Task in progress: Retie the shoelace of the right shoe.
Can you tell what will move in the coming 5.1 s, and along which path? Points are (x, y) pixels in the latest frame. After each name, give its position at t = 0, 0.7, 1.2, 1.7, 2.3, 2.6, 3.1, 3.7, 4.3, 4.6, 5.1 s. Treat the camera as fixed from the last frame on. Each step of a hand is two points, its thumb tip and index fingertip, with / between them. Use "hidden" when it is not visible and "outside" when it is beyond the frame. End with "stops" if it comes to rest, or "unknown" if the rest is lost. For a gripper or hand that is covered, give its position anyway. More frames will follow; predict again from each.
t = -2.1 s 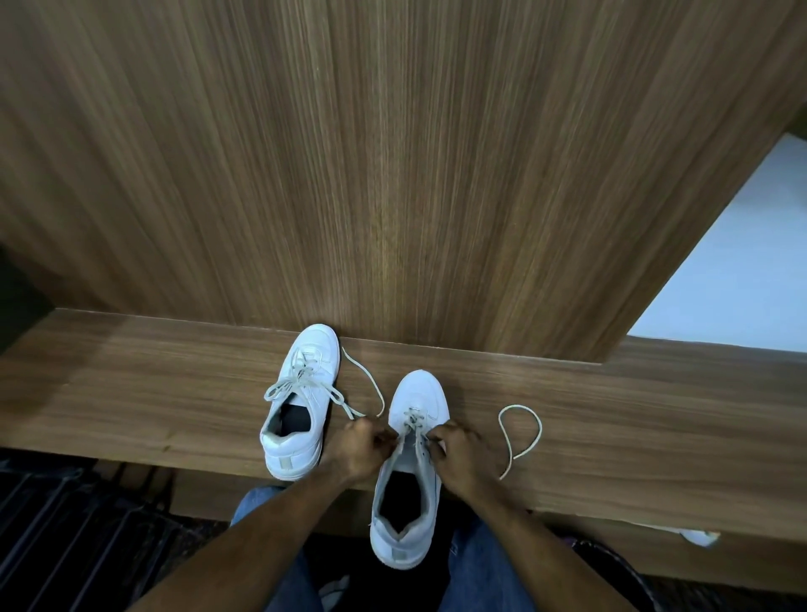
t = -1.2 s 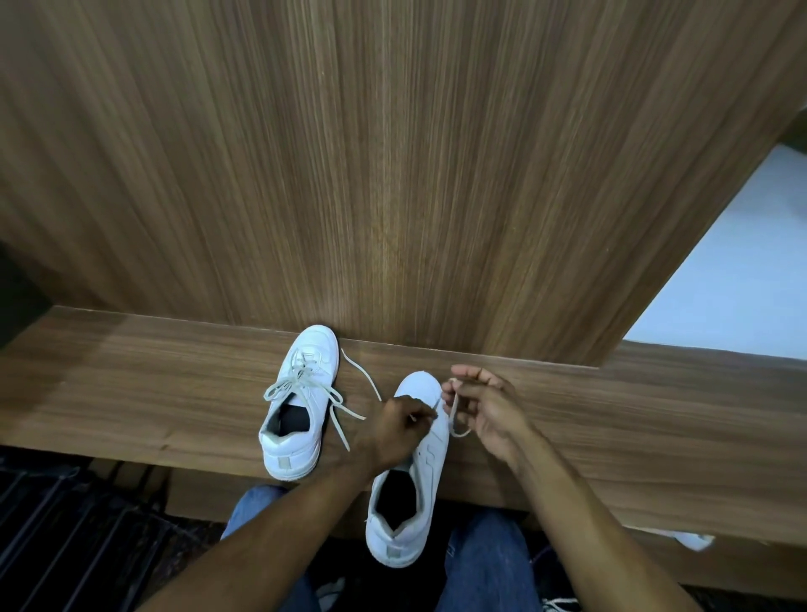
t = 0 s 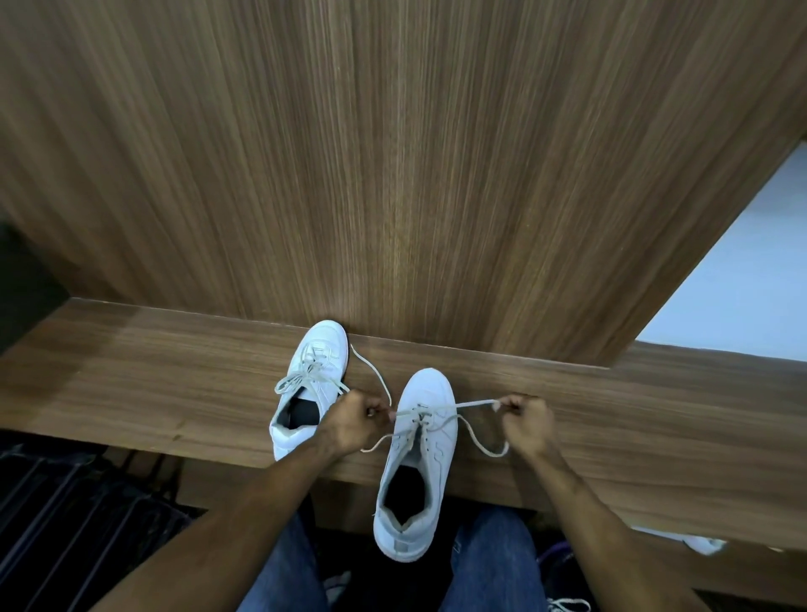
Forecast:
white shoelace: (431, 418) (424, 427) (421, 427) (419, 427) (389, 420) (410, 426) (392, 413) (402, 427) (411, 422) (413, 423) (410, 417)
left hand: (394, 412)/(381, 428) (407, 448)/(407, 441) (399, 440)/(398, 446) (399, 438)/(402, 442) (348, 348)/(356, 346) (406, 433)/(399, 438) (351, 323)/(355, 322) (385, 381)/(384, 394) (406, 432)/(394, 447) (408, 412)/(399, 432) (431, 343)/(417, 354)
right hand: (497, 409)/(488, 409) (449, 433)/(432, 425) (420, 435)/(416, 439) (412, 437)/(410, 437) (407, 444)/(426, 451) (412, 447)/(430, 454) (408, 449)/(427, 452) (409, 450)/(425, 450) (410, 450)/(426, 452) (408, 450)/(414, 452) (437, 377)/(432, 386)

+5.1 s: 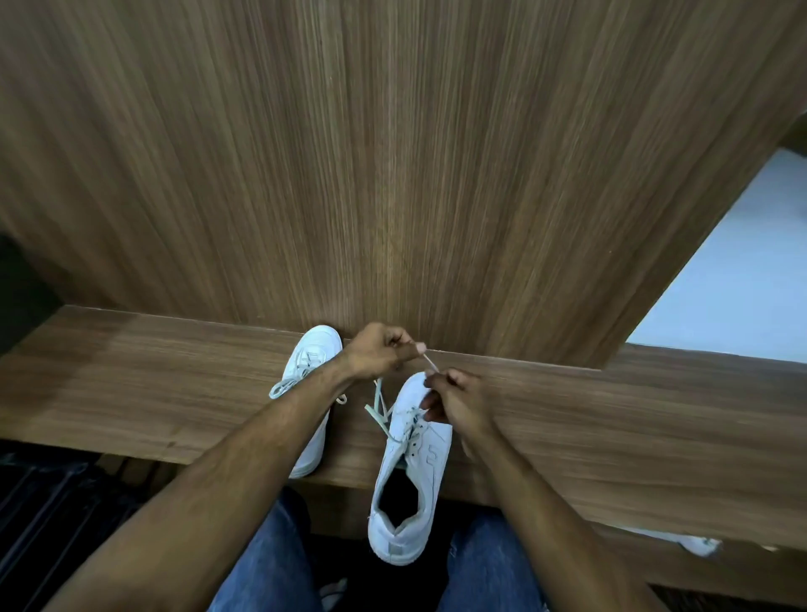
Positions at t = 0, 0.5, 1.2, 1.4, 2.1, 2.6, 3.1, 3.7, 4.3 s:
white shoelace: (403, 419) (405, 422) (412, 426) (412, 425) (420, 431) (426, 435) (433, 437) (426, 433) (430, 430)
left hand: (424, 346)/(410, 357) (421, 389)/(412, 396) (403, 409)/(399, 414) (418, 410)/(406, 413) (415, 425)/(418, 422) (424, 441)/(416, 436) (422, 440)/(418, 433) (421, 437)/(418, 431) (411, 441)/(406, 435)
right hand: (430, 379)/(426, 388) (417, 407)/(412, 393) (428, 423)/(425, 396) (413, 417)/(411, 432) (406, 448)/(417, 443) (433, 460)/(420, 456) (439, 464)/(423, 454) (435, 450)/(425, 454) (457, 431)/(453, 410)

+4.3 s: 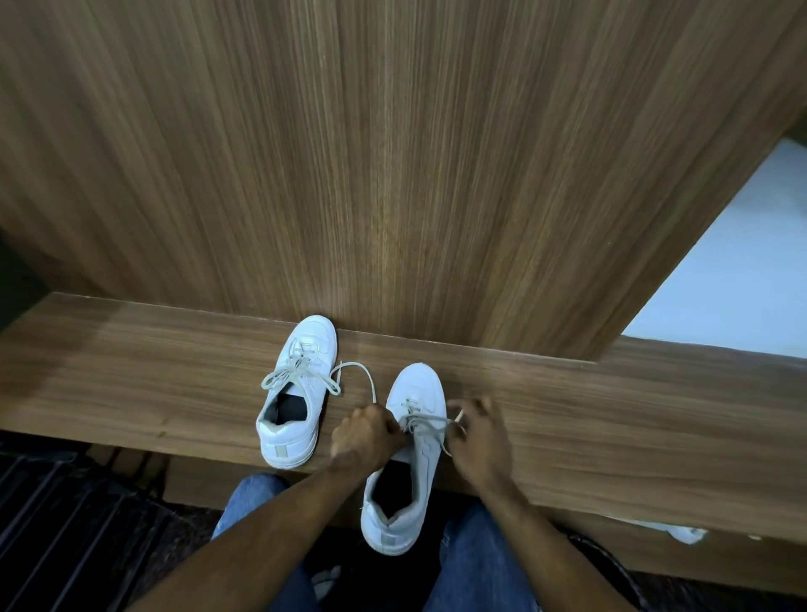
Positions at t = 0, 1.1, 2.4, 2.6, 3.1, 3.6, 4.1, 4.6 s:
left hand: (405, 432)/(399, 427) (399, 432)/(392, 428) (385, 441)/(389, 437) (385, 431)/(375, 428) (381, 414)/(381, 409) (422, 406)/(420, 422) (407, 407)/(402, 419) (399, 410)/(390, 423)
right hand: (451, 423)/(447, 402) (423, 442)/(426, 431) (420, 447)/(416, 439) (441, 432)/(433, 433) (454, 434)/(443, 415) (469, 382)/(472, 369) (418, 424)/(415, 408) (464, 419)/(457, 402)

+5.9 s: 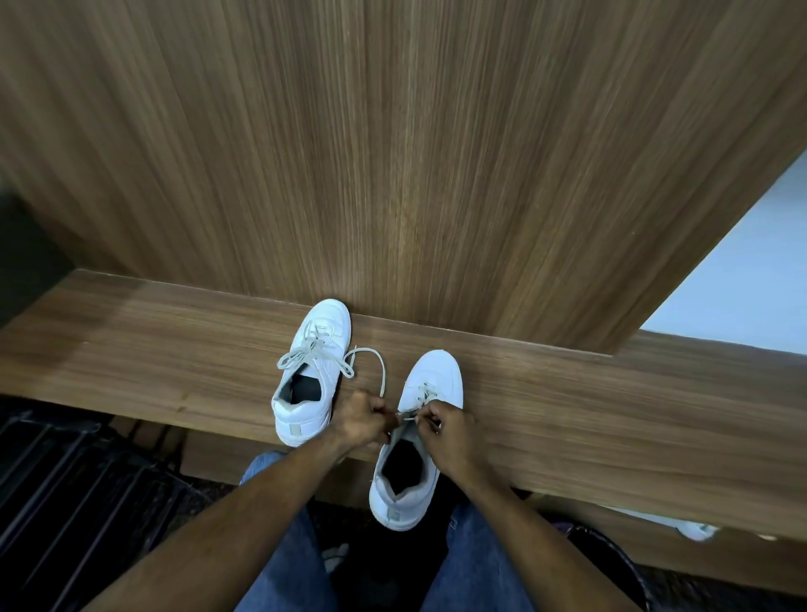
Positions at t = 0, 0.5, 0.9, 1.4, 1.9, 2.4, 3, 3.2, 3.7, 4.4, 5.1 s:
white shoelace: (420, 411) (416, 409) (393, 394) (418, 409) (394, 402) (396, 411) (400, 414) (401, 409) (389, 399) (405, 405) (409, 395)
left hand: (400, 421)/(396, 428) (389, 421)/(397, 423) (330, 303)/(338, 294) (409, 425)/(406, 424) (361, 342)/(372, 341) (383, 376)/(386, 367) (407, 415)/(394, 415) (411, 391)/(408, 399) (445, 324)/(431, 338) (421, 375)/(407, 386) (403, 326)/(397, 328)
right hand: (420, 420)/(418, 422) (411, 416)/(411, 417) (416, 424)/(430, 420) (417, 428)/(449, 449) (411, 430)/(451, 456) (411, 430)/(444, 454) (405, 431)/(438, 454) (407, 435)/(446, 457) (455, 341)/(448, 350) (442, 387)/(436, 399) (416, 424)/(432, 423)

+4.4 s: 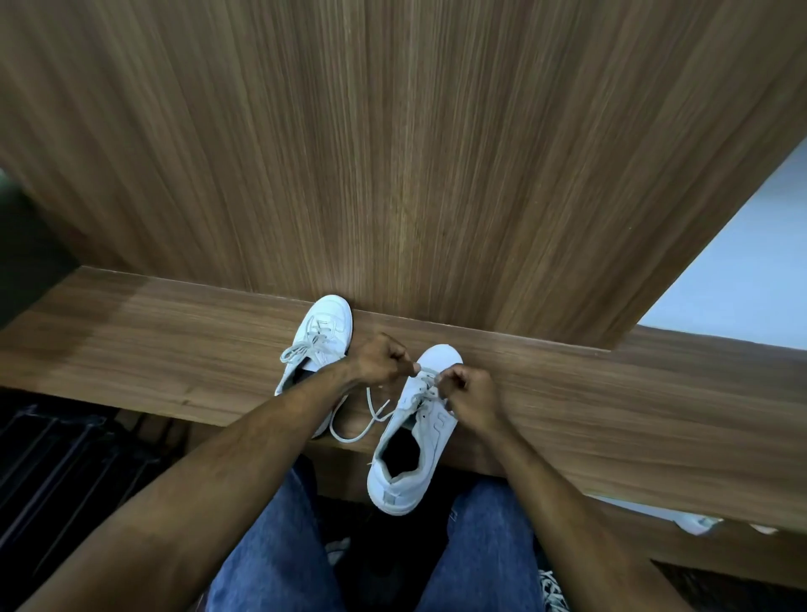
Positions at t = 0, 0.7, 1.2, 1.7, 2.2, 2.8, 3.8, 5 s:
white shoelace: (405, 397) (409, 387) (423, 402) (430, 402) (432, 402) (441, 403) (427, 403) (428, 398)
left hand: (420, 368)/(407, 379) (403, 320)/(397, 321) (416, 417)/(420, 414) (427, 412)/(422, 402) (426, 408)/(423, 403) (411, 412)/(405, 404) (406, 412)/(397, 415) (395, 404)/(390, 392)
right hand: (442, 380)/(436, 391) (416, 416)/(432, 415) (432, 424)/(430, 430) (440, 425)/(431, 431) (443, 422)/(432, 425) (497, 382)/(499, 370) (435, 426)/(432, 415) (465, 413)/(464, 416)

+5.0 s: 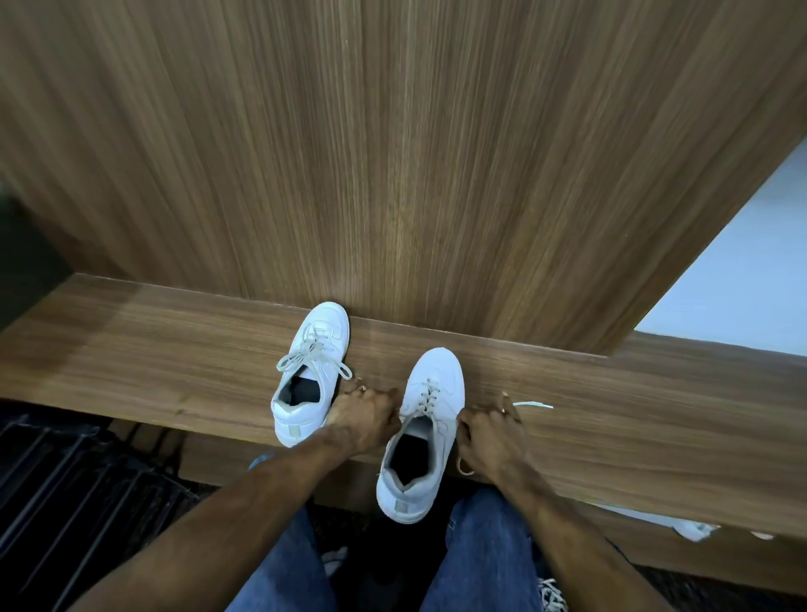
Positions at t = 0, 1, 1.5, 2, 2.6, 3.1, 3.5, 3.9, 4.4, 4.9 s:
white shoelace: (426, 406) (451, 362) (450, 355) (455, 362) (452, 357) (430, 400) (429, 405) (429, 411) (441, 379) (459, 404)
left hand: (393, 412)/(388, 400) (493, 286)/(470, 316) (492, 272)/(478, 301) (436, 312)/(436, 302) (444, 321)/(449, 331) (326, 332)/(306, 319) (404, 412)/(411, 396) (371, 404)/(378, 412) (432, 340)/(442, 342) (420, 399)/(437, 366)
right hand: (463, 421)/(462, 424) (453, 321)/(442, 349) (464, 310)/(458, 319) (461, 314)/(464, 336) (464, 317)/(462, 340) (539, 398)/(545, 384) (459, 427)/(451, 413) (476, 427)/(476, 434) (460, 342)/(457, 355) (489, 361)/(488, 371)

